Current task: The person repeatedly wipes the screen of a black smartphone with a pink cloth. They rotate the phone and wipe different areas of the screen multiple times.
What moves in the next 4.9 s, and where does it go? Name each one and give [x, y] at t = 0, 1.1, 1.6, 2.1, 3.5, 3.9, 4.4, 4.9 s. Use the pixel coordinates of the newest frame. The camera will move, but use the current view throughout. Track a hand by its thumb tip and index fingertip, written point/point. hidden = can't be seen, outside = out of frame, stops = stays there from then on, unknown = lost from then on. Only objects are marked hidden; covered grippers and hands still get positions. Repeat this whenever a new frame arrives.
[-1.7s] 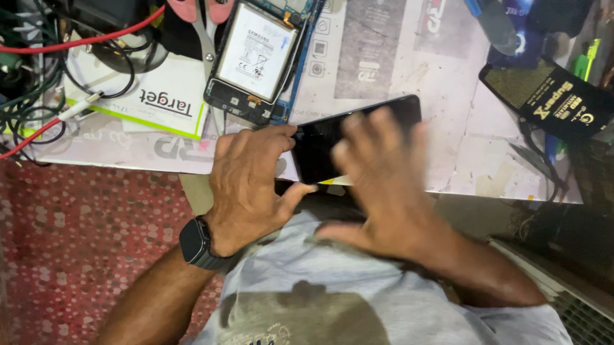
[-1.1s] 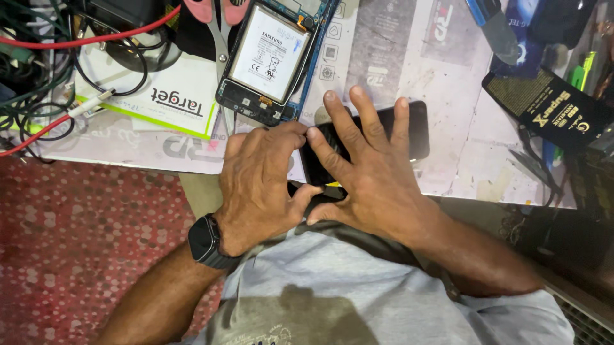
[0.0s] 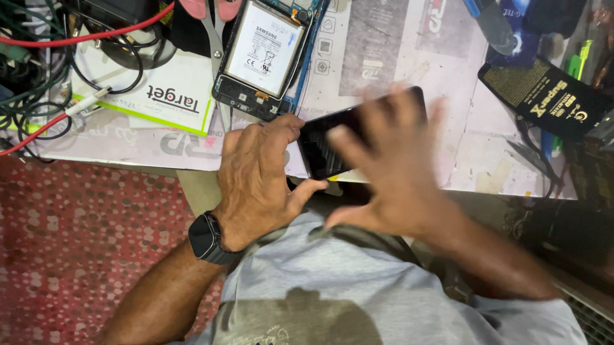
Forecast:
left hand: [320, 186]/[293, 128] [326, 187]/[294, 130] [321, 182]/[293, 134] [324, 177]/[293, 131] [327, 184]/[297, 125] [328, 185]/[298, 128] [333, 191]/[301, 123] [339, 193]/[299, 126]
right hand: [321, 226]/[330, 125] [354, 224]/[377, 131] [323, 245]/[315, 172] [323, 252]/[312, 177] [326, 223]/[349, 116] [370, 172]/[414, 84] [398, 179]/[429, 126] [383, 170]/[414, 89]

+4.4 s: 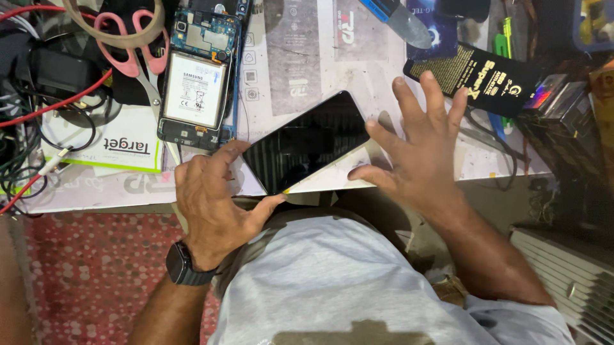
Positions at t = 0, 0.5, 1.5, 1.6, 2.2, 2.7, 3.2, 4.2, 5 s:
left hand: [288, 199]/[239, 145] [289, 200]/[236, 148] [292, 201]/[240, 147] [292, 201]/[241, 148] [293, 210]/[241, 156] [295, 204]/[244, 153] [294, 203]/[244, 149] [295, 200]/[243, 147] [289, 196]/[236, 160]
right hand: [349, 178]/[368, 125] [330, 173]/[341, 97] [344, 232]/[351, 205] [346, 316]/[313, 282] outside [288, 335]/[251, 328] [394, 107]/[403, 101] [383, 103]/[389, 92] [360, 132]/[356, 92]

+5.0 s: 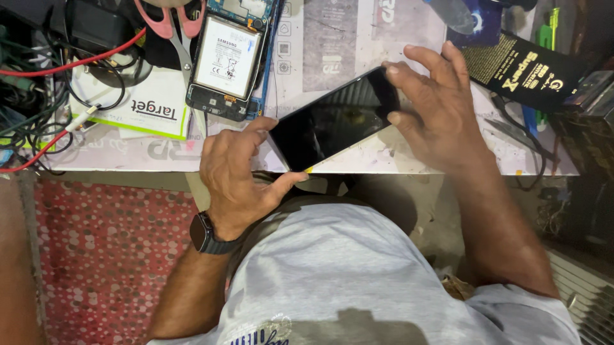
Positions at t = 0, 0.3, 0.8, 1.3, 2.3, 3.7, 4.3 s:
left hand: [310, 174]/[262, 132] [309, 173]/[259, 139] [309, 173]/[260, 137] [307, 173]/[259, 138] [308, 173]/[267, 132] [311, 175]/[272, 125] [313, 173]/[272, 136]
right hand: [388, 116]/[391, 72] [392, 115]/[396, 76] [404, 120]/[419, 75] [404, 110]/[414, 70] [406, 110]/[419, 67] [405, 112]/[412, 71] [409, 109]/[424, 77]

